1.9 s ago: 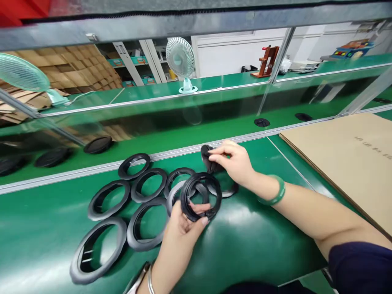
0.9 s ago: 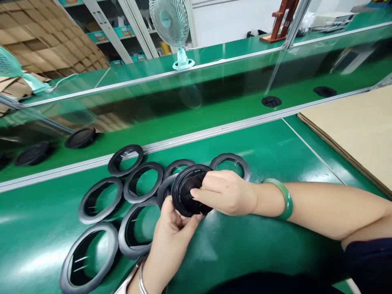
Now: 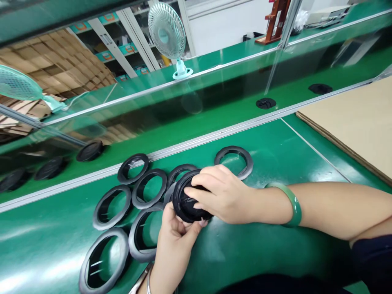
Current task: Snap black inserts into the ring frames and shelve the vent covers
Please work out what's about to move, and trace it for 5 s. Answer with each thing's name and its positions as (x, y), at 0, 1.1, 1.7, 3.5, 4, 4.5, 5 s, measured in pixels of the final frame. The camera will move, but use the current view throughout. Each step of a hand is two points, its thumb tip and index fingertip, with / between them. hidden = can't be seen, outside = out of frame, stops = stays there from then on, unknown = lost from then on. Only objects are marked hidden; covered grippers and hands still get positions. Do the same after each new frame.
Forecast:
black ring frame: (193, 197) (196, 217) (195, 218) (276, 95) (213, 91) (187, 124) (187, 124)
black round insert: (194, 198) (195, 219) (195, 220) (276, 95) (213, 91) (187, 123) (187, 123)
black ring frame: (183, 198) (183, 198) (183, 198) hidden hidden (228, 226) (217, 225)
black round insert: (265, 103) (265, 103) (265, 103) (265, 103) (265, 103) (248, 106) (248, 110)
left hand: (204, 217)/(188, 204) (189, 221)/(181, 204) (190, 223)/(180, 203) unknown
right hand: (197, 200)/(190, 187) (201, 230)/(193, 199) (200, 217)/(198, 202) (284, 81)/(273, 89) (212, 98)/(214, 96) (242, 106)/(242, 104) (250, 106)/(250, 108)

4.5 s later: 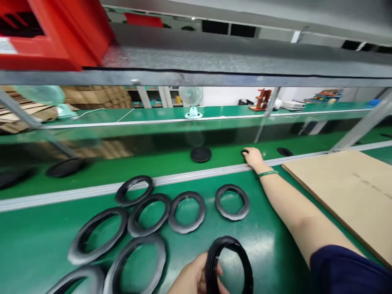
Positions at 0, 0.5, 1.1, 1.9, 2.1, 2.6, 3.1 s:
black ring frame: (229, 270) (220, 265) (210, 240) (207, 238) stops
black round insert: (246, 153) (247, 155) (215, 232) (211, 237) stops
left hand: outside/(219, 274) outside/(210, 265) (217, 265)/(201, 235) (216, 261)/(200, 237) stops
right hand: (240, 151)/(240, 150) (247, 153)/(247, 154) (218, 232)/(217, 234) (219, 237)/(218, 244) (221, 238)/(219, 245) (216, 239)/(215, 242) (217, 241)/(209, 239)

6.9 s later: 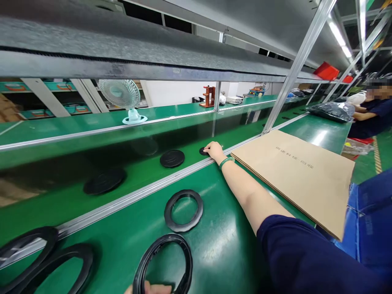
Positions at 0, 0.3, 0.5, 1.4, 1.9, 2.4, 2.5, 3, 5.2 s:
black ring frame: hidden (140, 290) (138, 281) (156, 176) stops
black ring frame: hidden (144, 284) (142, 275) (144, 270) (146, 269) (148, 270) (148, 270) (144, 268) (181, 157)
black round insert: (205, 151) (198, 157) (167, 188) (139, 268) (142, 268) (142, 267) (144, 268) (138, 266) (181, 157)
right hand: (203, 148)/(206, 148) (199, 153)/(199, 154) (173, 186)/(173, 187) (153, 263)/(153, 266) (157, 261)/(162, 270) (156, 265)/(141, 270) (156, 267)/(143, 271) (154, 266)/(140, 266) (156, 232)/(145, 214)

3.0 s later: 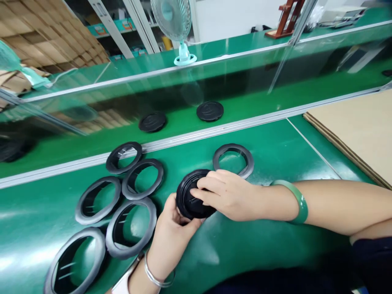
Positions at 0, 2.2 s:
black ring frame: (197, 194) (245, 98)
black round insert: (197, 196) (245, 96)
left hand: (205, 213)/(190, 198) (212, 248)/(211, 219)
right hand: (206, 197)/(194, 192) (207, 172)/(197, 153)

